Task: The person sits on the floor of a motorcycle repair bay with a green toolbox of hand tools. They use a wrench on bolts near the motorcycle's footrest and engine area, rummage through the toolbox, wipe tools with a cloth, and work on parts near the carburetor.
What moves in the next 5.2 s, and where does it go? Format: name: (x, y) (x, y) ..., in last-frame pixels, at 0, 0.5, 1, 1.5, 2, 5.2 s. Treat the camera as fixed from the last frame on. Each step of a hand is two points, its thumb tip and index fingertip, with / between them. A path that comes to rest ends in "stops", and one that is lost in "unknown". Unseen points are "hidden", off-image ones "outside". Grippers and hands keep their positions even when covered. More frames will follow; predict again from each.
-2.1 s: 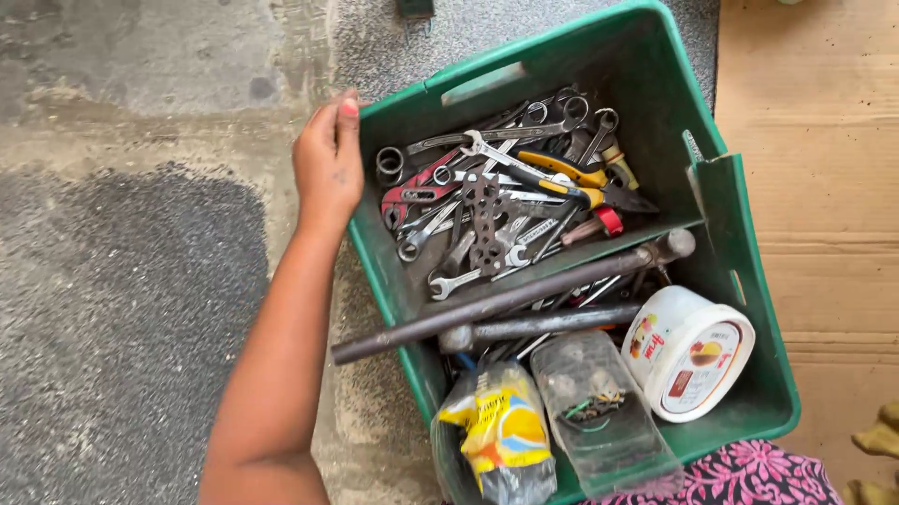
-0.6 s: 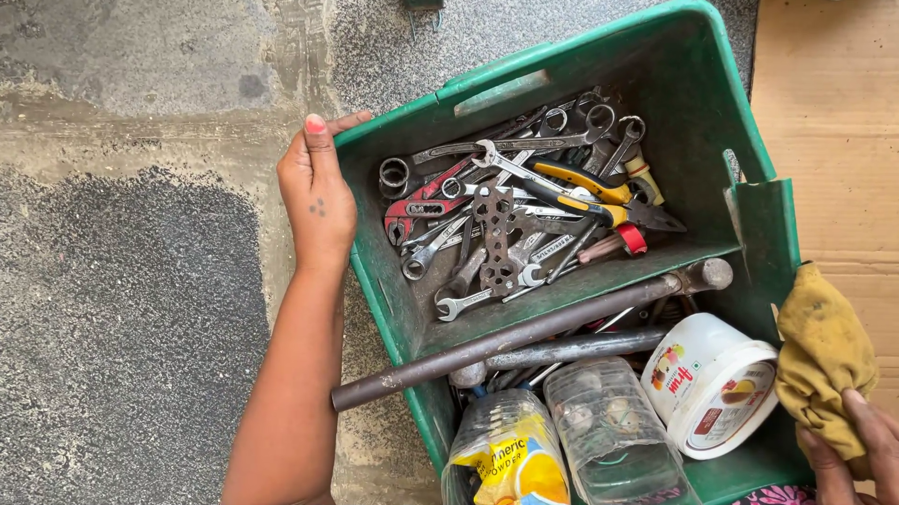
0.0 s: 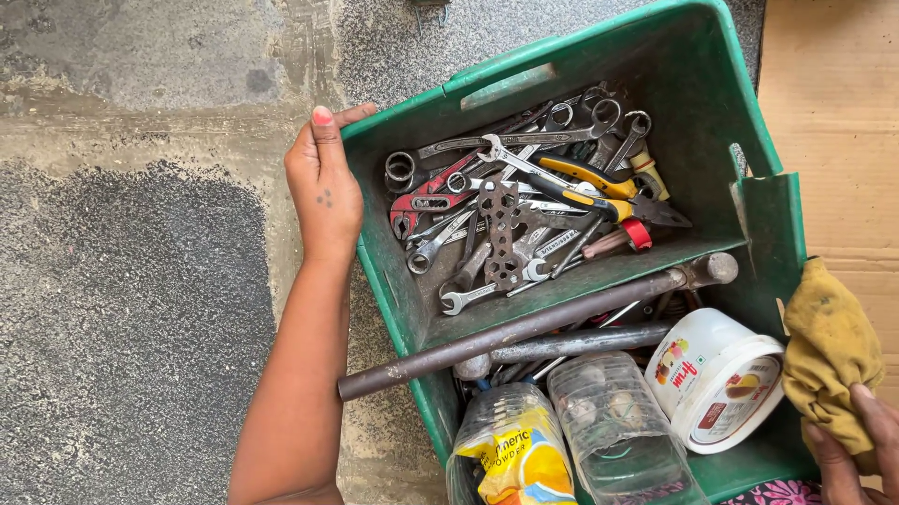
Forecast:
green plastic toolbox: (580, 264) (576, 264) (579, 266) (549, 264) stops
mustard yellow cloth: (832, 353) (825, 351) (847, 356) (886, 490) outside outside
left hand: (319, 108)/(368, 115) (319, 108)/(364, 118) (326, 106)/(364, 118) (338, 93)/(351, 99) (711, 245)/(689, 218) (661, 329)/(653, 330)
right hand: (815, 427)/(855, 407) (812, 425)/(854, 403) (846, 417)/(885, 398) unknown

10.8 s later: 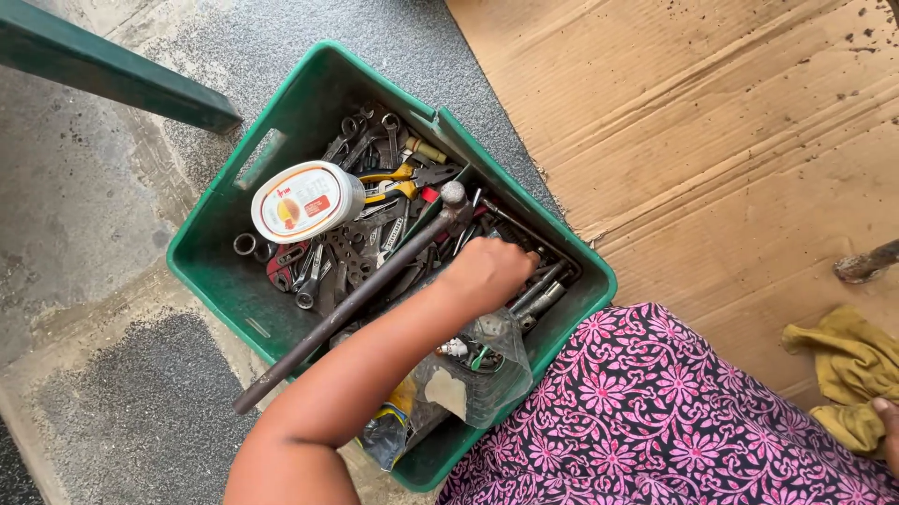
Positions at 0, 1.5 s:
mustard yellow cloth: (850, 379) (845, 356)
left hand: (521, 279)/(524, 265) (458, 308)/(447, 269)
right hand: (873, 388)/(861, 394) (864, 376)/(888, 358)

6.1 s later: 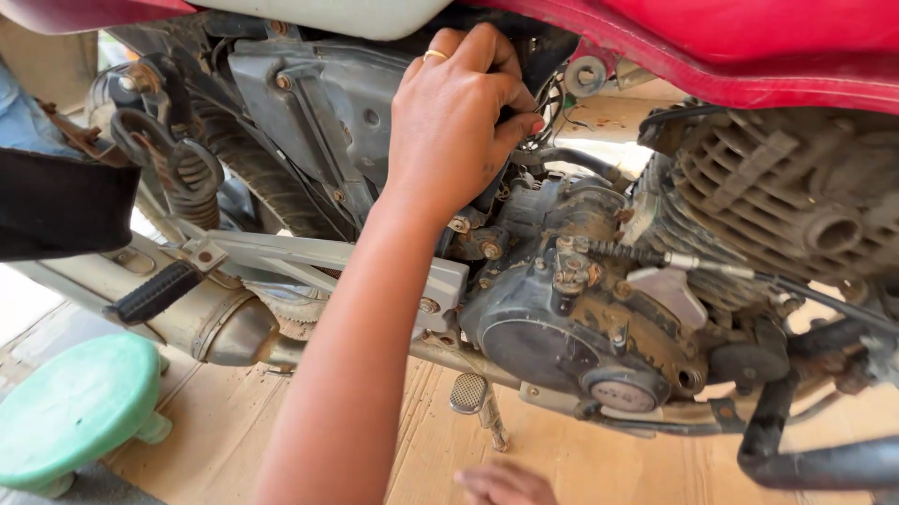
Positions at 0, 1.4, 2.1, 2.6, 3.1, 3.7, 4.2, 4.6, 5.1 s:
thin bent wire: hidden (576, 89) (577, 103) (567, 103) (557, 116) (568, 160) (554, 182) (559, 211) (530, 251)
left hand: (539, 129)/(525, 114) (529, 137)/(518, 124) (529, 132)/(518, 127) (531, 136)/(519, 126) (529, 139)/(516, 127) (528, 140)/(515, 134) (530, 143)/(518, 137) (528, 142)/(517, 137) (527, 156)/(512, 146)

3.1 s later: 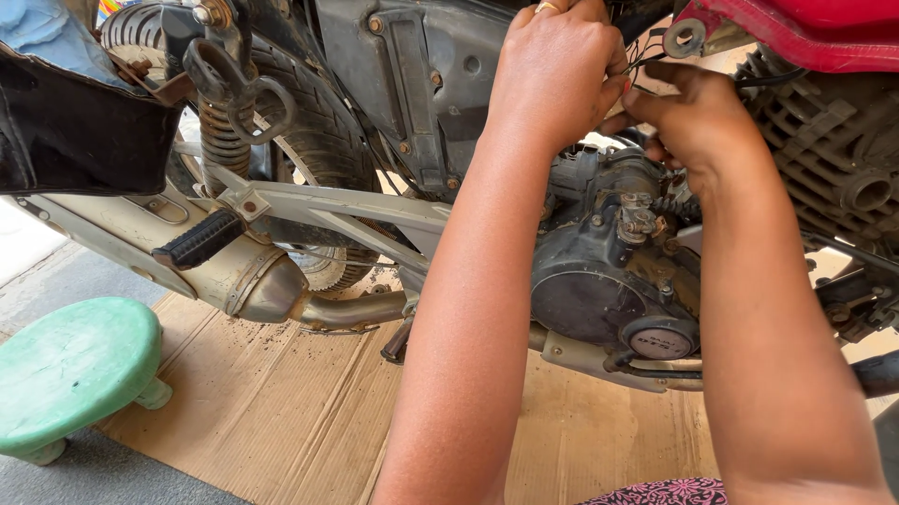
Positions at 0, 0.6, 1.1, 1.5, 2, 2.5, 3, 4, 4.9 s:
thin bent wire: (639, 67) (644, 109) (638, 126) (637, 153) (611, 189) (602, 213) (581, 309) (561, 380) hidden
left hand: (619, 86)/(610, 72) (622, 85)/(613, 78) (621, 88)/(612, 82) (618, 87)/(611, 82) (621, 99)/(609, 89) (607, 105)/(595, 95) (540, 296)/(526, 268) (523, 379)/(525, 368) (418, 391)/(398, 373)
right hand: (629, 102)/(638, 79) (690, 150)/(690, 142) (644, 172)/(636, 172) (637, 201)/(632, 208) (633, 236)/(627, 244) (632, 276)/(618, 279) (632, 375)/(613, 377) (599, 436)/(582, 442) (601, 409)/(582, 398)

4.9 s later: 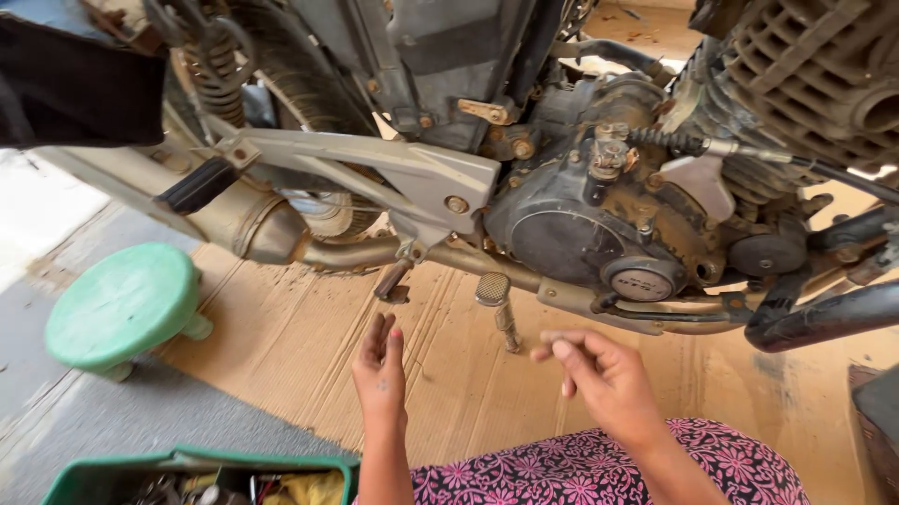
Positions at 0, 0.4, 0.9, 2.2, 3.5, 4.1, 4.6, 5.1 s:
left hand: (395, 332)/(380, 316) (421, 344)/(421, 333) (426, 342)/(428, 332) stops
right hand: (562, 347)/(547, 337) (671, 68)/(652, 61) (626, 34)/(616, 13) outside outside outside outside outside

